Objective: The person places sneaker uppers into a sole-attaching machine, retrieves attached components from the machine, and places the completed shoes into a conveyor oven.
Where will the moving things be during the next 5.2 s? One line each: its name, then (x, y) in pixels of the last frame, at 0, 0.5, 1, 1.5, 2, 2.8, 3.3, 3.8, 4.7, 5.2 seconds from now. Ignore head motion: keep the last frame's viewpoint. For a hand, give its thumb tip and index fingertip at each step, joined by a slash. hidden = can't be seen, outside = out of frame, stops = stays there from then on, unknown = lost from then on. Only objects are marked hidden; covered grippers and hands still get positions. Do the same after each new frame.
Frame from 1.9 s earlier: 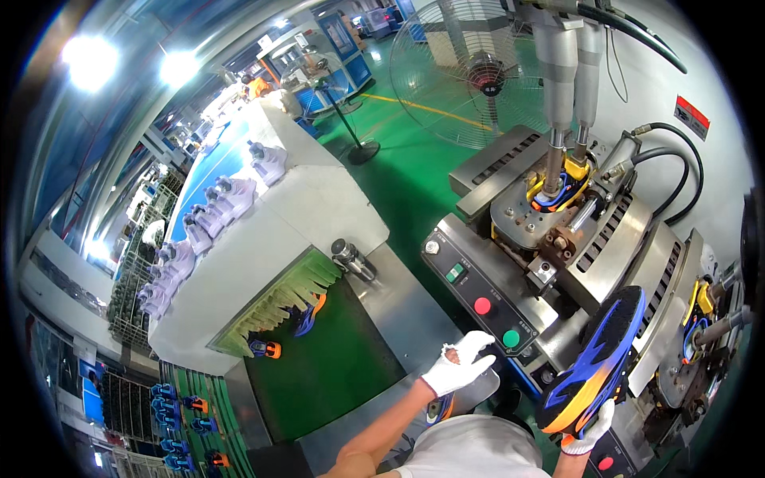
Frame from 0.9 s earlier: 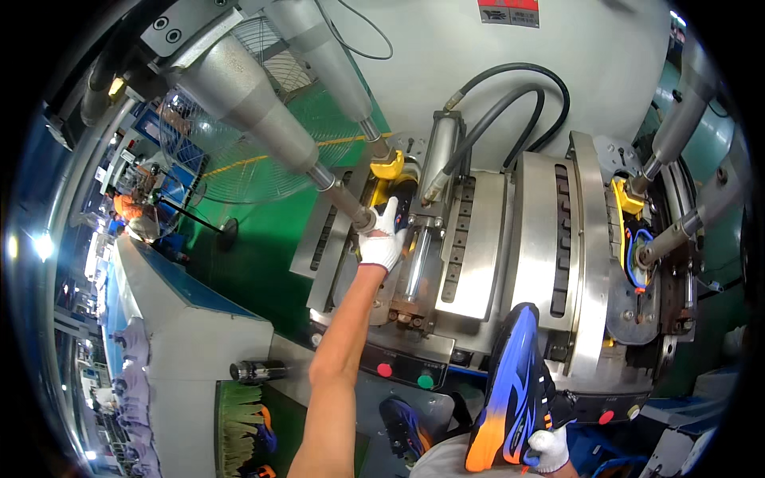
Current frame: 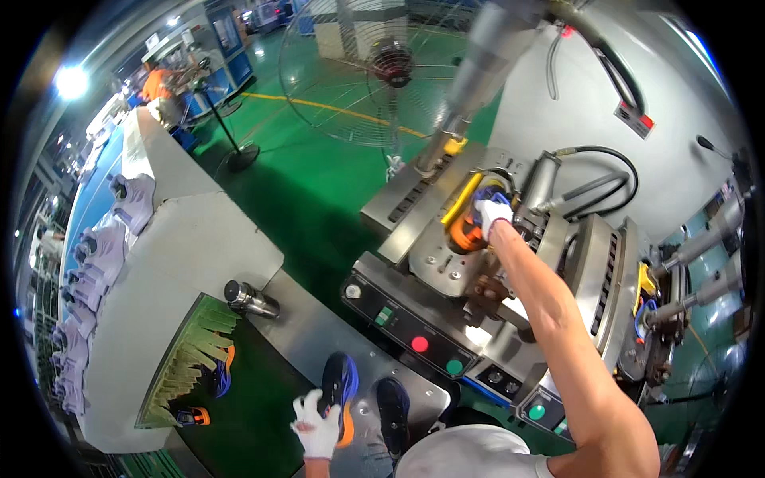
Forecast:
black, blue and orange sneaker: (480, 215) (469, 213) (468, 201) stops
black, blue and orange sneaker: (338, 397) (332, 437) (341, 440) (315, 452) outside hidden hidden hidden hidden hidden
black, blue and orange sneaker: (393, 417) (393, 417) (393, 417) (388, 422) outside hidden hidden hidden hidden hidden
black, blue and orange sneaker: (191, 416) (191, 416) (191, 416) (191, 416) (191, 416) (191, 416) (191, 416) (196, 428) (349, 455) (559, 465)
left hand: (332, 415)/(314, 401) (356, 452)/(326, 445) (367, 449)/(348, 444) (333, 462)/(316, 453) outside unknown
right hand: (464, 204)/(470, 201) (460, 195)/(462, 193) (437, 374)/(446, 338) (393, 420)/(400, 406) outside unknown

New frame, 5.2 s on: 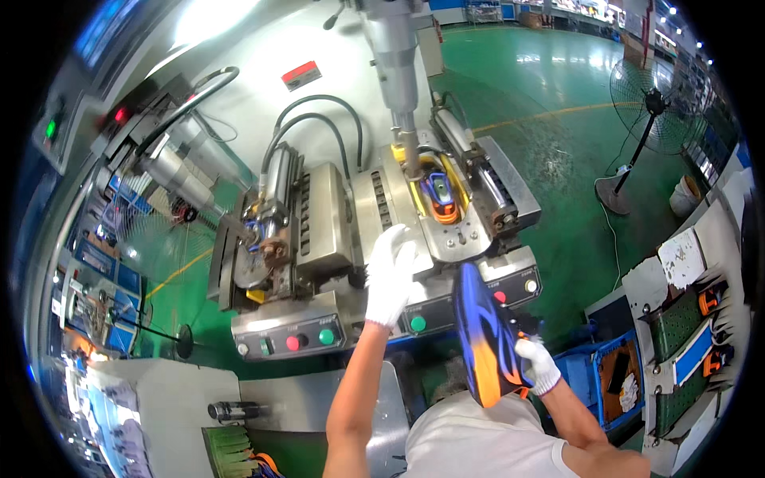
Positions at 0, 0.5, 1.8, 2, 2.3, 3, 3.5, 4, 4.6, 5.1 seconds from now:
black, blue and orange sneaker: (253, 231) (253, 231) (253, 231) (253, 231) (253, 231) (253, 231) (253, 231) (253, 231) (253, 231) (280, 243)
black, blue and orange sneaker: (439, 191) (433, 192) (362, 410) stops
black, blue and orange sneaker: (493, 335) (543, 304) (438, 168) stops
black, blue and orange sneaker: (265, 466) (265, 466) (265, 466) (265, 466) outside (325, 447) (389, 314) (393, 285) (375, 289) (393, 291)
left hand: (408, 247)/(400, 229) (439, 192)/(430, 193) (388, 415)/(363, 415) (333, 454)/(326, 452) (266, 470)/outside (342, 443)/(334, 436) (267, 338)/(247, 324) (269, 309)/(255, 295) (276, 272)/(269, 255) (284, 238)/(270, 228)
right hand: (514, 346)/(499, 332) (560, 336)/(559, 329) (425, 304)/(416, 268) (447, 316)/(429, 281) (471, 354)/(461, 324) (357, 445)/(356, 439) (422, 330)/(391, 314) (435, 294)/(412, 284) (413, 316)/(396, 291) (428, 319)/(420, 294)

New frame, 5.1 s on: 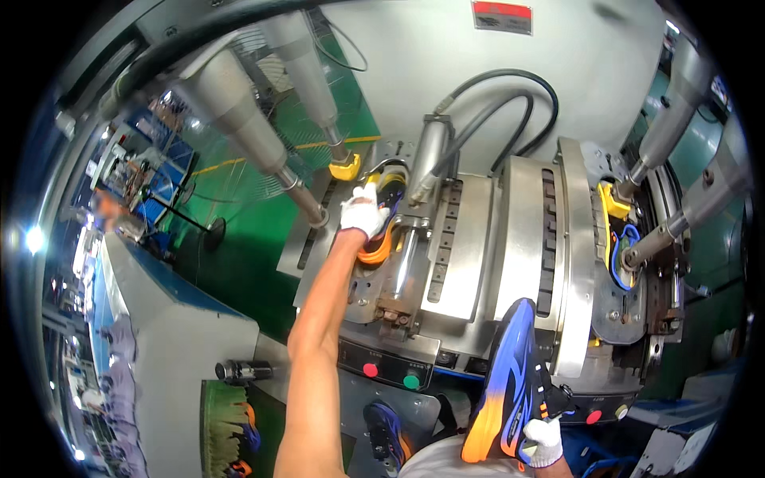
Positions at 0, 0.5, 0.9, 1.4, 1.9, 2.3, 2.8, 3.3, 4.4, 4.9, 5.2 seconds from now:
black, blue and orange sneaker: (381, 219) (301, 373) (344, 453) (355, 464) (353, 461) (354, 453) outside hidden hidden hidden hidden
black, blue and orange sneaker: (387, 435) (387, 435) (387, 435) (387, 435) (393, 434) (388, 457) outside hidden hidden hidden hidden
black, blue and orange sneaker: (512, 385) (370, 268) (408, 215) (362, 250) (374, 229) (374, 229) hidden hidden hidden hidden hidden
black, blue and orange sneaker: (240, 467) (240, 467) (240, 467) (240, 467) (240, 467) (240, 467) (240, 467) (240, 467) (240, 467) (247, 477) outside
left hand: (387, 212)/(374, 189) (313, 383)/(283, 365) (360, 465)/(338, 462) (384, 466)/(365, 468) (375, 467)/(364, 459) (372, 463)/(360, 454) outside unknown
right hand: (526, 432)/(528, 389) (386, 266)/(387, 259) (385, 214)/(391, 208) (362, 274)/(364, 238) (407, 432)/(413, 407) (402, 452)/(408, 442) outside unknown

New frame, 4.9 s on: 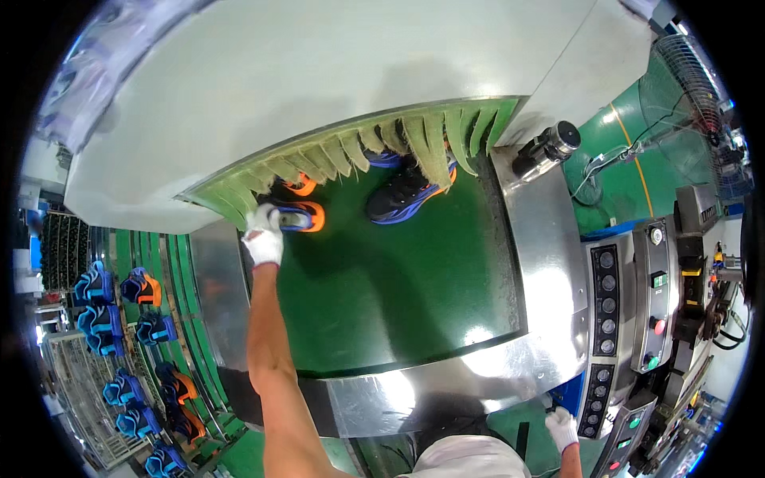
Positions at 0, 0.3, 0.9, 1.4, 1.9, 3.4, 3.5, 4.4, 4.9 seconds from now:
black, blue and orange sneaker: (686, 419) (686, 419) (686, 419) (670, 406) (679, 427) (547, 361) stops
black, blue and orange sneaker: (288, 216) (381, 320) (615, 477) outside outside hidden hidden (689, 418) (689, 418)
black, blue and orange sneaker: (410, 191) (410, 191) (410, 191) (410, 191) (410, 191) (424, 200) (420, 199) (610, 416) (662, 417)
left hand: (277, 213)/(271, 208) (380, 312)/(378, 305) (653, 444)/(677, 432) (662, 408)/(668, 387) (672, 417)/(673, 410) (424, 184)/(397, 176) (426, 181)/(398, 174) (636, 412)/(661, 393) (697, 341)/(708, 327)
right hand: (546, 423)/(555, 414) (493, 393)/(509, 360) outside/(608, 462) outside outside (562, 451)/(587, 441) (555, 455)/(579, 446) (607, 425)/(606, 406) (646, 446)/(657, 417)

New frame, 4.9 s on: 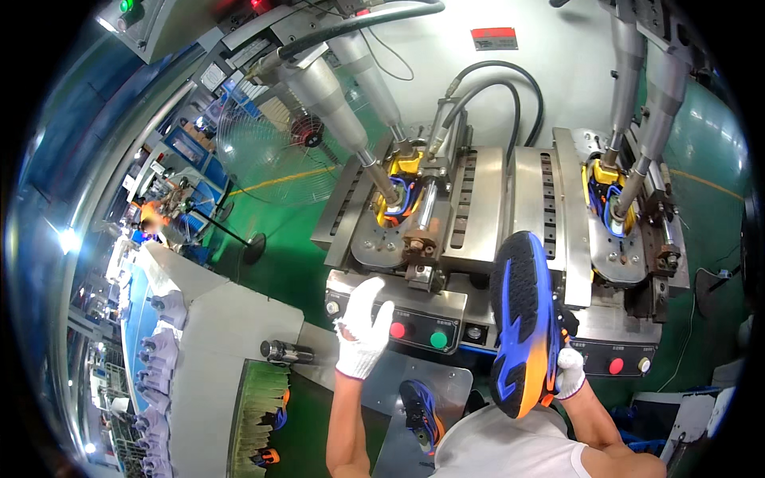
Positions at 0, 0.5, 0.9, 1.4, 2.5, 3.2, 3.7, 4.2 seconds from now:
black, blue and orange sneaker: (421, 415) (421, 415) (421, 415) (421, 415) (421, 415) (419, 410) (466, 434) hidden
black, blue and orange sneaker: (400, 197) (400, 197) (419, 194) (397, 212) (375, 430) (384, 424) (439, 412) outside
black, blue and orange sneaker: (528, 325) (513, 311) (528, 321) (514, 307) (430, 199) (412, 189) stops
left hand: (390, 306)/(379, 284) (393, 259)/(390, 240) (425, 220)/(417, 195) (393, 218)/(378, 195) (401, 446)/(365, 446) (413, 437)/(398, 432) (443, 439)/(427, 436) outside/(621, 460)
right hand: (555, 362)/(532, 327) (543, 349)/(510, 315) (552, 369)/(535, 333) (531, 338)/(532, 309) (412, 199)/(417, 197) (432, 419)/(451, 409) (472, 436)/(488, 423) unknown

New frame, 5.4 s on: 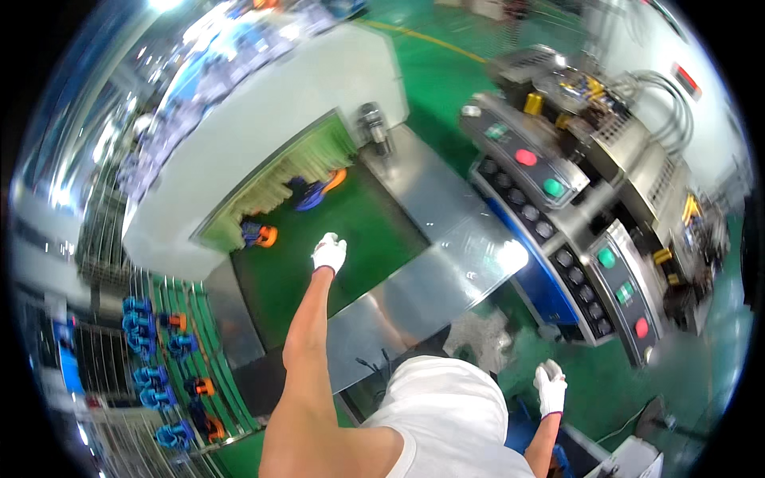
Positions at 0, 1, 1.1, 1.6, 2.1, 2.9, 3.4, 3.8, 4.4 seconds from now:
black, blue and orange sneaker: (691, 220) (691, 220) (691, 220) (691, 220) (666, 228) (559, 260) (448, 254) (455, 265) (455, 265)
black, blue and orange sneaker: (258, 234) (307, 250) (352, 262) (587, 283) (621, 371) (673, 243) (673, 243) (672, 229) hidden
black, blue and orange sneaker: (317, 189) (317, 189) (317, 189) (317, 189) (317, 189) (317, 189) (317, 189) (317, 189) (330, 200)
left hand: (342, 241)/(336, 239) (305, 254)/(302, 249) (354, 261)/(351, 254) (617, 228)/(629, 196) (661, 241)/(656, 219) (523, 255)/(521, 239) (455, 278)/(429, 260) (406, 260)/(396, 251) (328, 195)/(326, 192)
right hand: (539, 370)/(549, 362) (441, 294)/(446, 273) (411, 287)/(415, 268) (585, 310)/(591, 292) (602, 391)/(609, 386) (672, 233)/(674, 239) (668, 230)/(673, 229) (585, 281)/(602, 250) (546, 324)/(556, 314)

